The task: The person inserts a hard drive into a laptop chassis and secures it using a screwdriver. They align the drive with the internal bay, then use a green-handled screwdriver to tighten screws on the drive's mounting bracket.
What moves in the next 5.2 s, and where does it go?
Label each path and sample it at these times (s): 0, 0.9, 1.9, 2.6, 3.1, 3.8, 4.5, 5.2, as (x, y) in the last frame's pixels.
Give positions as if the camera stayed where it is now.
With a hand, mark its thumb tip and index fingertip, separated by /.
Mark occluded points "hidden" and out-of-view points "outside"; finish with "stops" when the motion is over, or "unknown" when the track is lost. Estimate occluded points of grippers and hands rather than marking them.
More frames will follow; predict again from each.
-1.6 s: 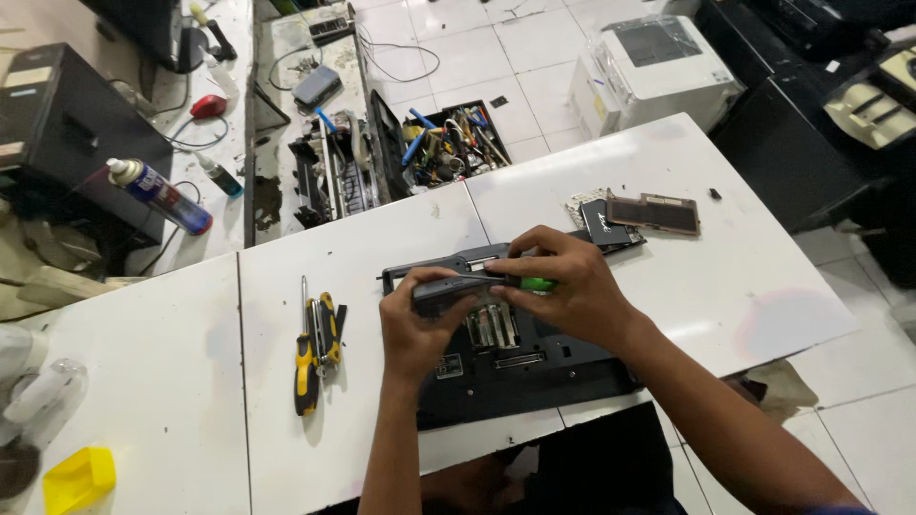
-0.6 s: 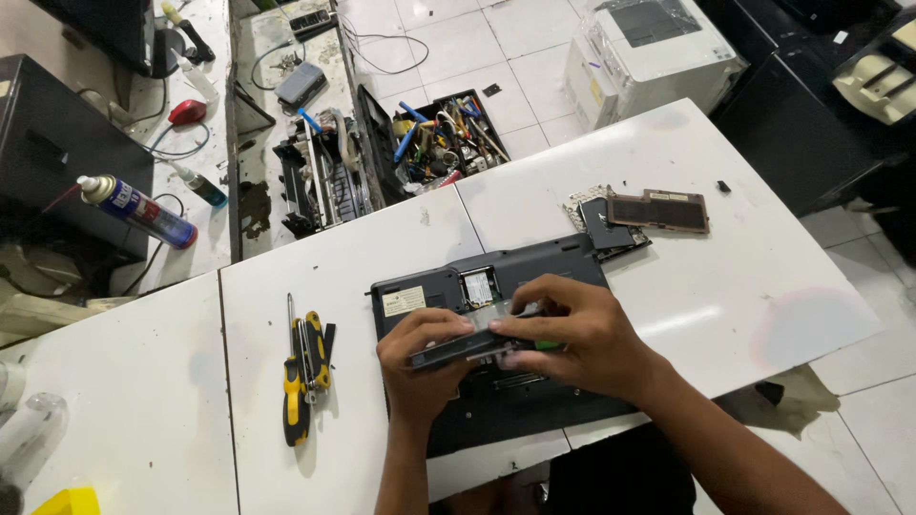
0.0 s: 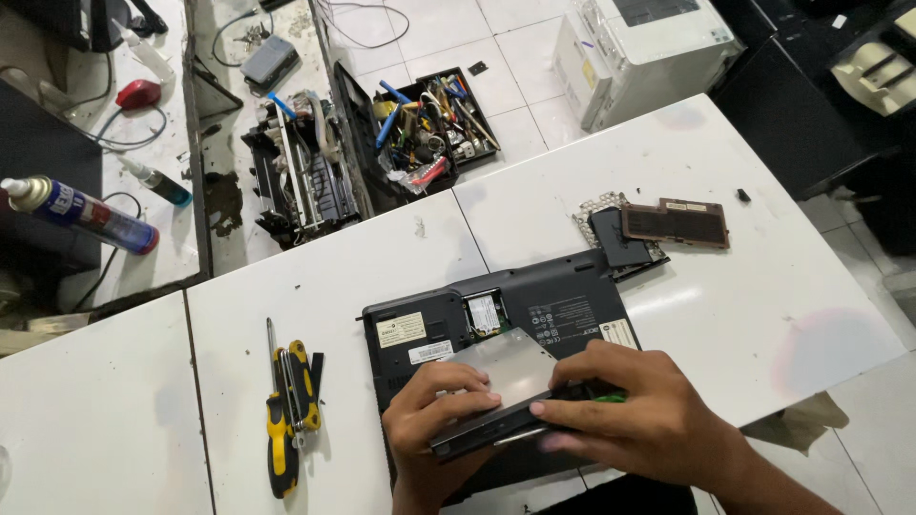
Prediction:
silver laptop optical drive: (501, 386) (481, 352) (472, 343) (464, 345) (461, 358) (473, 355) (488, 351) (492, 348)
green-handled screwdriver: (601, 399) (559, 370) (542, 358) (544, 340) (549, 347) (561, 344) (573, 399) (552, 367)
left hand: (517, 424)/(496, 399) (489, 371)/(477, 360) (479, 358)/(472, 344) (473, 356)/(453, 338) (465, 374)/(440, 338) (456, 394)/(453, 345) (480, 369)/(487, 357) (490, 372)/(514, 375)
right hand: (544, 440)/(538, 405) (532, 394)/(521, 354) (499, 360)/(498, 337) (507, 346)/(507, 321) (508, 348)/(508, 331) (511, 358)/(517, 324) (559, 404)/(558, 385) (545, 380)/(528, 353)

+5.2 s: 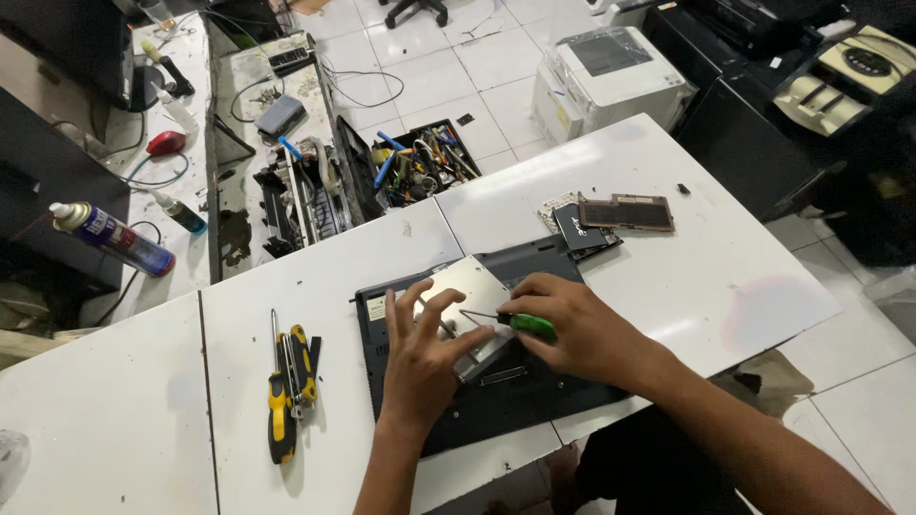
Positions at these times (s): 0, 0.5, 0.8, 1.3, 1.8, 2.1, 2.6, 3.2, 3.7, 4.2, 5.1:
silver laptop optical drive: (465, 308) (454, 310) (447, 299) (443, 279) (444, 282) (445, 284) (443, 284) (454, 290) (464, 310) (469, 302) (455, 297)
green-handled screwdriver: (518, 322) (512, 328) (506, 336) (512, 329) (510, 333) (506, 333) (509, 331) (511, 331) (544, 299) (564, 302) (511, 342)
left hand: (465, 330)/(485, 329) (437, 347)/(378, 270) (401, 299)/(420, 274) (419, 300)/(406, 264) (414, 319)/(396, 274) (424, 318)/(404, 267) (410, 310)/(398, 270) (425, 322)/(413, 283) (441, 341)/(430, 308) (455, 311)/(438, 295) (463, 315)/(465, 306)
right hand: (513, 335)/(496, 311) (510, 342)/(491, 318) (505, 344)/(486, 319) (505, 337)/(491, 313) (506, 338)/(492, 315) (507, 340)/(491, 318) (506, 337)/(491, 315) (508, 337)/(496, 317) (515, 318)/(515, 279) (515, 310)/(517, 292) (530, 359)/(507, 333)

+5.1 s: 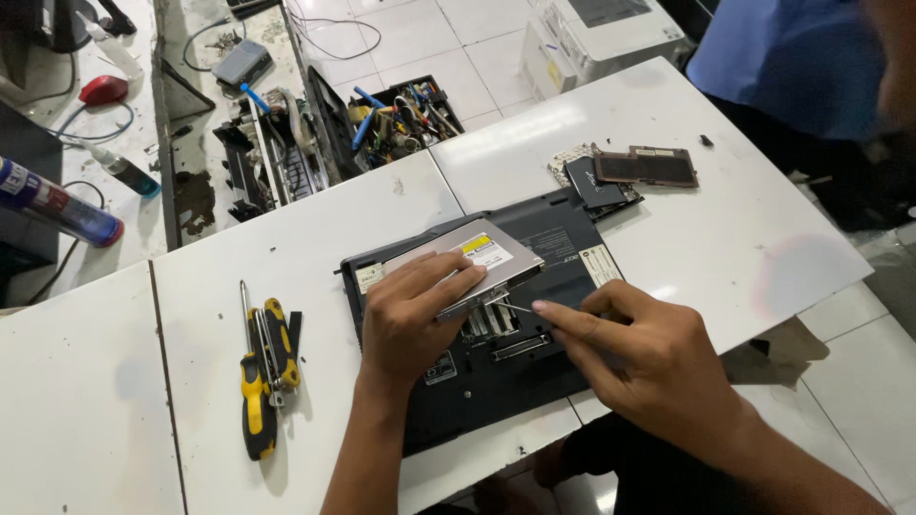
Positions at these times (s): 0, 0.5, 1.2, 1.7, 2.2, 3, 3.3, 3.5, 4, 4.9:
green-handled screwdriver: (541, 313) (545, 308) (575, 314) (558, 325) (551, 333) (523, 304) (531, 308) (532, 306) (527, 315) (569, 329)
right hand: (562, 333)/(538, 303) (563, 326)/(541, 303) (565, 318)/(537, 315) (569, 330)/(524, 305) (559, 325)/(546, 328) (538, 327)/(550, 326) (570, 316)/(576, 329) (551, 319)/(565, 322) (550, 336)/(531, 312) (547, 330)/(533, 314)

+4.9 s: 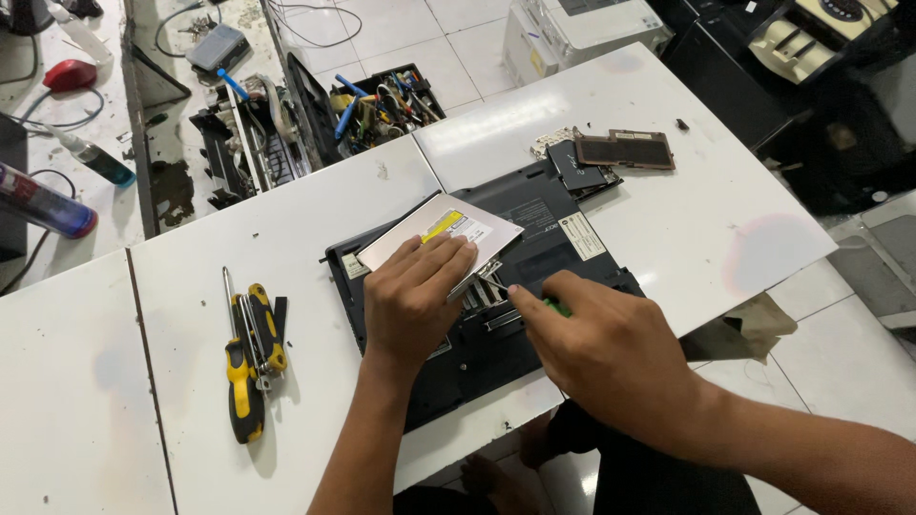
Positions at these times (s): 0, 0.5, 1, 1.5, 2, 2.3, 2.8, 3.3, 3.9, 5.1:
silver laptop optical drive: (441, 240) (427, 239) (420, 241) (435, 238) (442, 241) (446, 242) (447, 242) (444, 243) (440, 238) (450, 242)
green-handled screwdriver: (552, 305) (497, 284) (508, 286) (542, 299) (568, 289) (556, 299) (549, 299) (528, 299) (508, 282) (545, 288)
right hand: (532, 306)/(518, 291) (529, 310)/(497, 285) (517, 299)/(498, 285) (524, 299)/(505, 286) (553, 296)/(540, 273) (547, 310)/(538, 279) (544, 311)/(534, 286) (530, 312)/(522, 282) (524, 308)/(513, 280) (559, 293)/(567, 299)

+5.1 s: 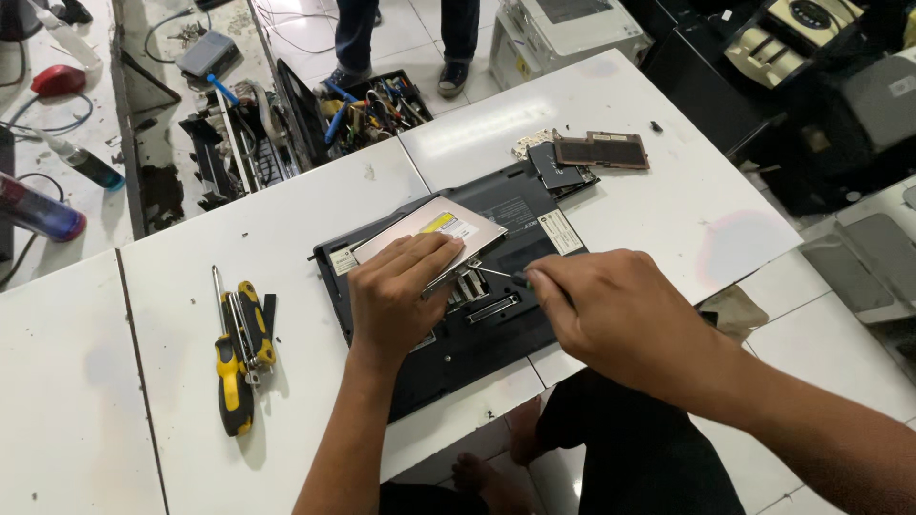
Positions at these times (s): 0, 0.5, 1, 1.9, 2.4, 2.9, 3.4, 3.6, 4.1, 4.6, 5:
green-handled screwdriver: (521, 279) (542, 284) (526, 289) (537, 286) (525, 290) (521, 275) (538, 283) (533, 296) (532, 296) (527, 296) (518, 298)
right hand: (533, 283)/(542, 290) (522, 276)/(514, 276) (507, 285)/(506, 278) (522, 298)/(512, 271) (525, 296)/(496, 275) (530, 266)/(517, 249) (527, 281)/(518, 291) (522, 299)/(514, 277) (520, 298)/(511, 280) (517, 301)/(506, 280) (507, 302)/(500, 285)

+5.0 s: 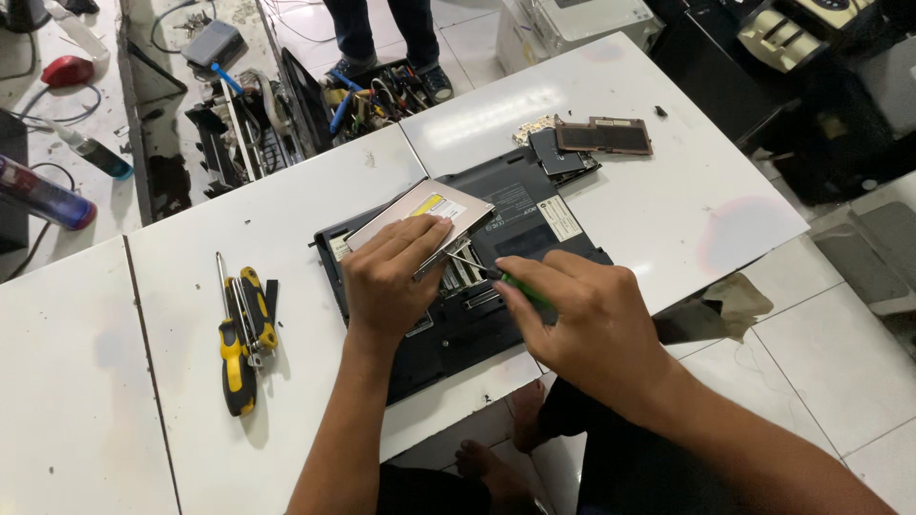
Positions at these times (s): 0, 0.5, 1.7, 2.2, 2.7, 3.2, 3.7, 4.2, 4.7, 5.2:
green-handled screwdriver: (512, 282) (484, 273) (520, 283) (552, 268) (566, 270) (541, 289) (534, 287) (521, 279) (532, 261) (528, 271)
right hand: (501, 285)/(494, 269) (494, 284)/(484, 267) (506, 297)/(482, 268) (547, 282)/(539, 252) (553, 277)/(555, 251) (528, 288)/(518, 271) (520, 286)/(507, 270) (505, 277)/(496, 263) (528, 268)/(508, 246) (536, 269)/(507, 279)

